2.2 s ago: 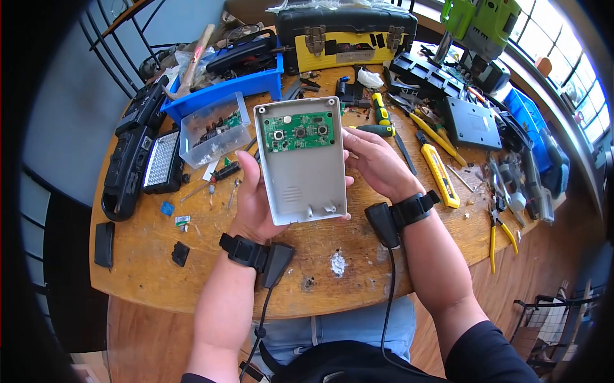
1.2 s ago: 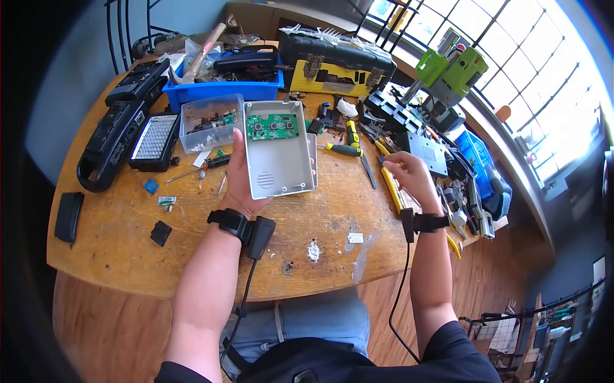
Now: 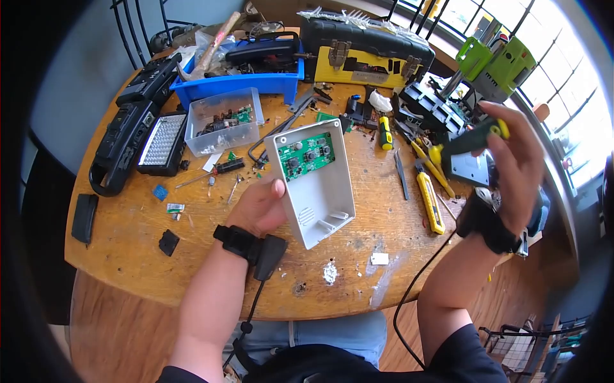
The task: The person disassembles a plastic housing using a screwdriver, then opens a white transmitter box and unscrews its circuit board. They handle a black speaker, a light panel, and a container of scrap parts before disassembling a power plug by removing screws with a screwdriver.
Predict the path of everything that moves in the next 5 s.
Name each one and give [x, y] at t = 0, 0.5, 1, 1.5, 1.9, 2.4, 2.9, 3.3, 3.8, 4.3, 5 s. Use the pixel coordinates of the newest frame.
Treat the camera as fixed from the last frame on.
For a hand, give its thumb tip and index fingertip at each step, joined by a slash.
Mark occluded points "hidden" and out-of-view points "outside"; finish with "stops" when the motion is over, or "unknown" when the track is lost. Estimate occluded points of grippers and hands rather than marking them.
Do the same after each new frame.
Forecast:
white plastic transmitter housing with green circuit board: [312, 183] [315, 193] [313, 190] [313, 188] [313, 186] [311, 183] [312, 185] [310, 187] [311, 187] [313, 189] [318, 194]
screwdriver with dark green and yellow handle: [441, 152] [405, 140] [398, 138] [401, 139] [388, 148] [377, 153] [382, 150] [384, 153] [389, 151] [392, 152] [408, 159]
left hand: [275, 180]/[310, 159] [274, 197]/[314, 159] [267, 193]/[315, 154] unknown
right hand: [490, 137]/[488, 105] [483, 153]/[484, 116] [479, 152]/[482, 113] [476, 156]/[487, 116] [467, 185]/[477, 129] [455, 213]/[455, 157] [457, 203]/[458, 139] [462, 201]/[464, 137] [466, 184]/[461, 132] [461, 186]/[461, 132] [484, 180]/[484, 130]

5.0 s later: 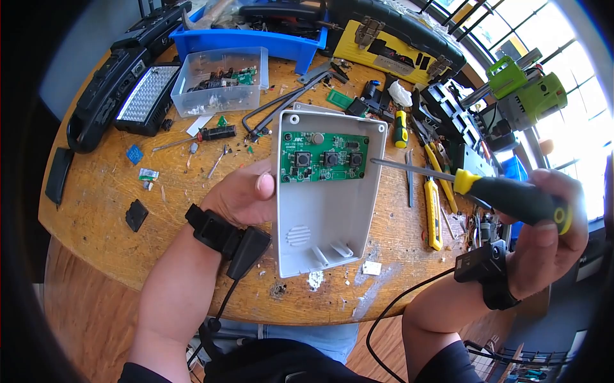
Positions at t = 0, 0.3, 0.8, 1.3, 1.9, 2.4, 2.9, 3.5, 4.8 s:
screwdriver with dark green and yellow handle: [471, 184] [463, 188] [457, 184] [458, 183] [446, 177] [447, 188] [439, 190] [430, 203] [431, 203]
left hand: [261, 183]/[337, 157] [262, 190]/[338, 158] [265, 194]/[336, 157] [267, 195]/[337, 158] [264, 184]/[332, 151] [267, 188]/[333, 153] unknown
right hand: [540, 233]/[540, 169] [536, 244]/[538, 174] [533, 237]/[531, 169] [533, 237]/[532, 168] [519, 236]/[522, 167] [526, 257]/[534, 171] [516, 268]/[526, 179] [512, 307]/[525, 197] [512, 301]/[526, 198]

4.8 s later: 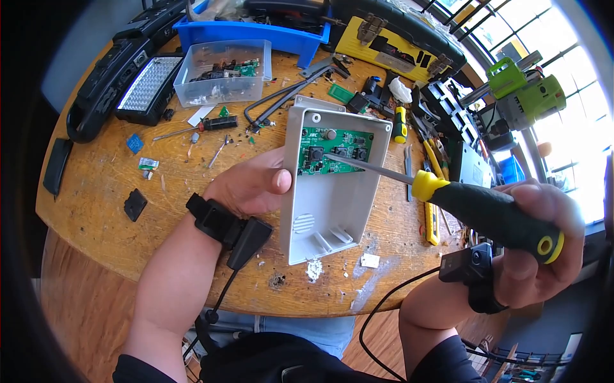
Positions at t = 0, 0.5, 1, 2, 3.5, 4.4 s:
screwdriver with dark green and yellow handle: [434, 190] [427, 189] [431, 188] [438, 187] [442, 182] [457, 181]
right hand: [514, 285]/[524, 187] [497, 287]/[515, 189] unknown

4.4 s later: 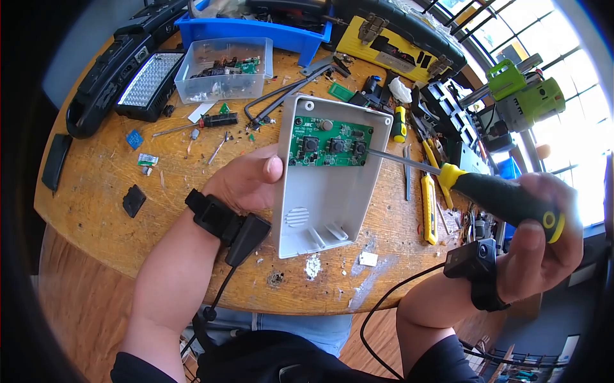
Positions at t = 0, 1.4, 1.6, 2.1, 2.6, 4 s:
screwdriver with dark green and yellow handle: [457, 179] [467, 170] [465, 173] [458, 171] [458, 172] [446, 194]
left hand: [274, 163]/[337, 146] [253, 152]/[333, 138] unknown
right hand: [519, 230]/[540, 179] [538, 233]/[545, 174] [538, 238]/[544, 178] [529, 233]/[538, 169] [533, 230]/[537, 169] [520, 275]/[530, 190]

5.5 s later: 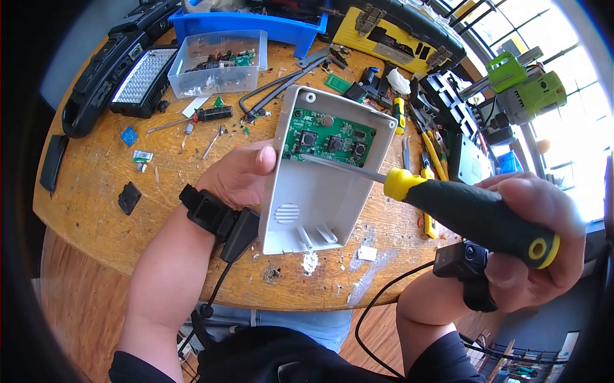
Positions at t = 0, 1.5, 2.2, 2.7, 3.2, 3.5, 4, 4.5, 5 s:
screwdriver with dark green and yellow handle: [408, 188] [424, 179] [448, 181] [444, 175] [459, 176] [455, 170] [455, 171] [453, 169] [449, 173]
left hand: [262, 153]/[327, 146] [271, 158]/[334, 147] [260, 152]/[326, 143] [261, 152]/[331, 145] [252, 143]/[327, 131] [254, 143]/[327, 127] [251, 139]/[327, 125] [256, 140]/[328, 127] [251, 144]/[328, 142]
right hand: [486, 312]/[513, 186] [491, 285]/[531, 172] [519, 280]/[541, 175] [513, 268]/[537, 169] [534, 243]/[541, 170] [528, 233]/[533, 170] [528, 233]/[532, 174] [526, 223]/[529, 168] [517, 271]/[541, 171]

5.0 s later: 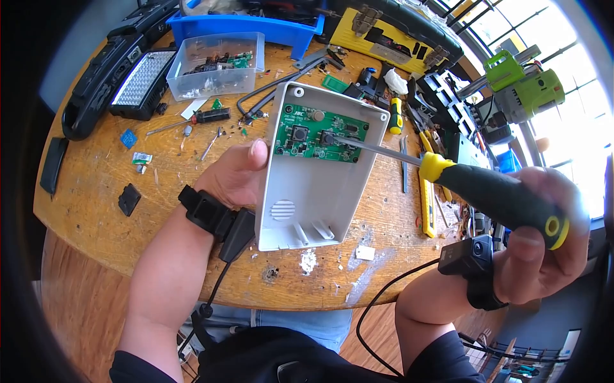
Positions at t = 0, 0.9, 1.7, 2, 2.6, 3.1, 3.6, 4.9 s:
screwdriver with dark green and yellow handle: [441, 171] [434, 174] [429, 172] [420, 176] [433, 184] [442, 168] [457, 171] [450, 160]
left hand: [247, 145]/[324, 143] [261, 154]/[327, 148] [262, 154]/[323, 149] [262, 155]/[325, 150] [267, 164]/[330, 149] [265, 164]/[328, 148] [266, 160]/[331, 147] [256, 137]/[329, 136]
right hand: [512, 269]/[535, 169] [503, 263]/[529, 168] [504, 273]/[525, 176] [496, 283]/[520, 178] [506, 295]/[529, 182] [512, 270]/[540, 163] [530, 230]/[538, 168] [509, 241]/[521, 168]

